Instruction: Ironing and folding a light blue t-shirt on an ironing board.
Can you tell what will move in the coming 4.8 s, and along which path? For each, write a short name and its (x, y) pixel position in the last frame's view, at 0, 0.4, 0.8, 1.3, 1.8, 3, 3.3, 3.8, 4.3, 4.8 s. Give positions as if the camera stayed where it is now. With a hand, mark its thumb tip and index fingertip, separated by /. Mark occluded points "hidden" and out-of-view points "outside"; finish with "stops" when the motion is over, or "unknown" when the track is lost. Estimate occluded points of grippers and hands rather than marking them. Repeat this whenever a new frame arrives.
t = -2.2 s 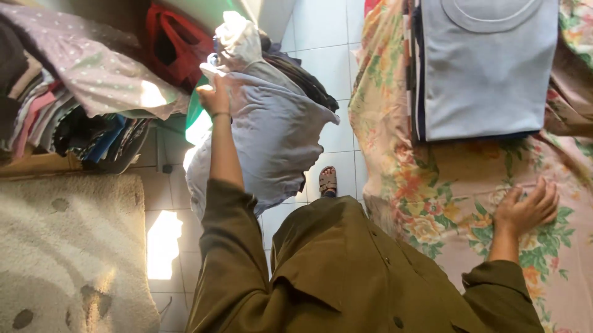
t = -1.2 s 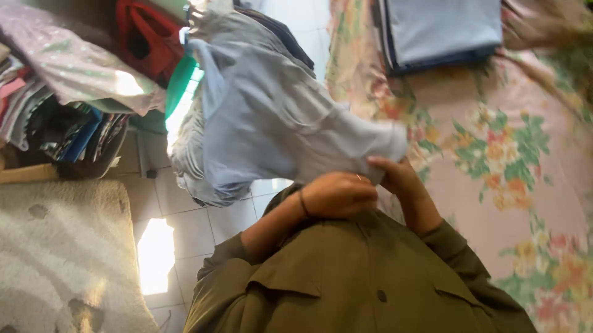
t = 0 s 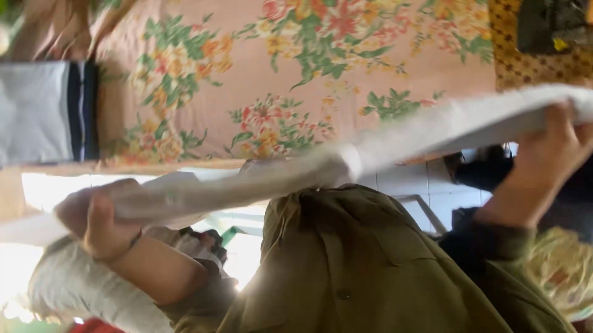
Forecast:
light blue t-shirt: (324, 165) (317, 94) (335, 85) (347, 86) (357, 114) (320, 83) (318, 82) (318, 92) (319, 89) (318, 84)
left hand: (110, 204)/(118, 198) (228, 58)/(221, 50) (333, 54)/(325, 51) (334, 58)/(325, 67) (280, 113)/(276, 105) (375, 103)/(387, 89) (415, 100)/(420, 77) (403, 66)/(407, 54) (416, 72)/(420, 37) (430, 88)/(430, 58)
right hand: (544, 103)/(556, 90) (434, 34)/(433, 35) (450, 54)/(442, 53) (461, 60)/(460, 62) (442, 101)/(438, 106) (436, 67)/(435, 58) (433, 36)/(451, 40) (410, 77)/(426, 44) (413, 92)/(440, 42) (454, 37)/(453, 21)

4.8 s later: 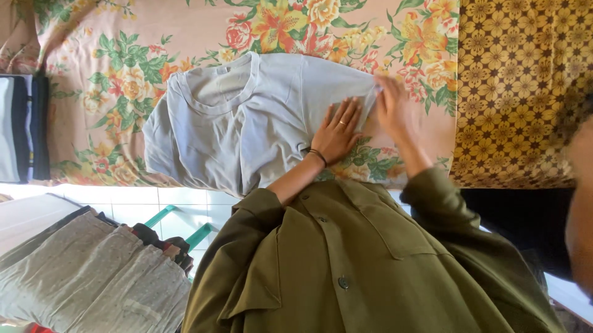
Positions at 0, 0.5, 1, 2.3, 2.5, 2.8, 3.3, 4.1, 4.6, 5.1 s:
light blue t-shirt: (252, 122) (250, 119) (243, 122) (244, 138) (243, 139) (241, 142) (239, 143) (244, 149) (224, 147) (205, 147)
black iron with wooden handle: (503, 90) (503, 90) (503, 90) (503, 90) (503, 90) (503, 90) (503, 90) (535, 71) (413, 106) (285, 102)
left hand: (359, 132)/(358, 105) (351, 134)/(358, 126) (327, 86)/(327, 80) (348, 167)/(344, 134) (344, 174)/(344, 141) (340, 166)/(341, 146) (342, 156)/(342, 148) (350, 181)/(351, 149) (156, 131)/(138, 117) (152, 129)/(127, 117)
right hand: (377, 90)/(377, 74) (364, 53)/(378, 58) (353, 87)/(355, 71) (367, 115)/(380, 92) (351, 142)/(354, 121) (347, 149)/(344, 140) (349, 151)/(344, 142) (565, 53)/(563, 71) (437, 77)/(437, 96) (278, 74)/(293, 98)

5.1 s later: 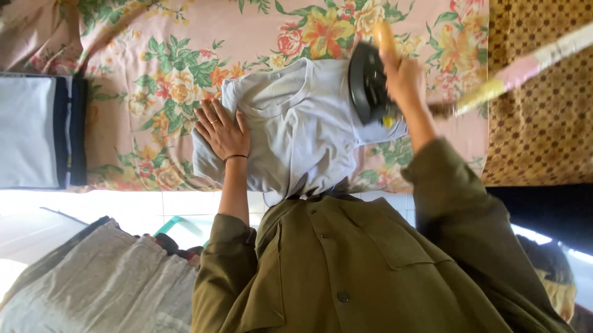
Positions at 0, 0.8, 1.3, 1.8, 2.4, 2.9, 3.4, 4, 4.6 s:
light blue t-shirt: (287, 130) (288, 118) (282, 124) (289, 122) (305, 123) (322, 129) (341, 111) (435, 87) (296, 100)
black iron with wooden handle: (375, 81) (403, 65) (361, 95) (399, 87) (430, 80) (493, 78) (536, 70) (524, 61) (559, 81)
left hand: (237, 110)/(211, 99) (232, 105)/(203, 91) (234, 105)/(203, 91) (234, 107)/(205, 93) (231, 110)/(213, 100) (256, 148)/(236, 155) (316, 133)/(309, 132) (374, 107)/(389, 69) (302, 169)/(299, 167)
right hand: (381, 50)/(387, 76) (421, 43)/(425, 63) (372, 82)/(385, 92) unknown

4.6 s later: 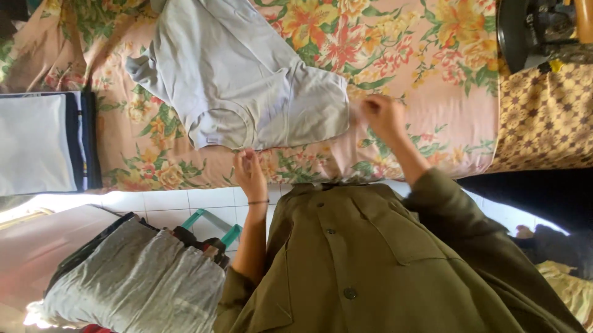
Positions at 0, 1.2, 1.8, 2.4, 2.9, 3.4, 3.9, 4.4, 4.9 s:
light blue t-shirt: (236, 83) (274, 47) (257, 56) (261, 58) (258, 66) (234, 80) (226, 85) (217, 84) (204, 78)
black iron with wooden handle: (533, 32) (533, 32) (533, 32) (533, 32) (533, 32) (525, 19) (465, 46) (295, 122) (320, 133)
left hand: (254, 156)/(252, 154) (268, 105)/(263, 110) (337, 100)/(343, 85) (346, 59)/(347, 50) (364, 104)/(358, 73) (367, 152)/(368, 117) (269, 157)/(260, 142) (252, 158)/(246, 156) (231, 158)/(227, 155)
right hand: (365, 104)/(366, 101) (401, 58)/(403, 47) (385, 84)/(382, 71) (390, 72)/(390, 56) (375, 122)/(387, 84) outside (471, 20)/(495, 14) (285, 132)/(303, 124) (311, 133)/(320, 137)

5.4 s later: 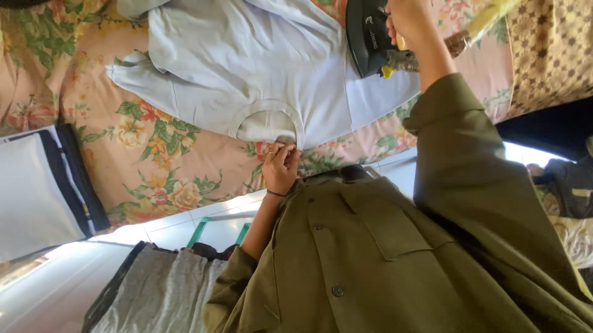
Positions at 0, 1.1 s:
black iron with wooden handle: (375, 35) (386, 66)
right hand: outside/(393, 14) (392, 44)/(405, 67)

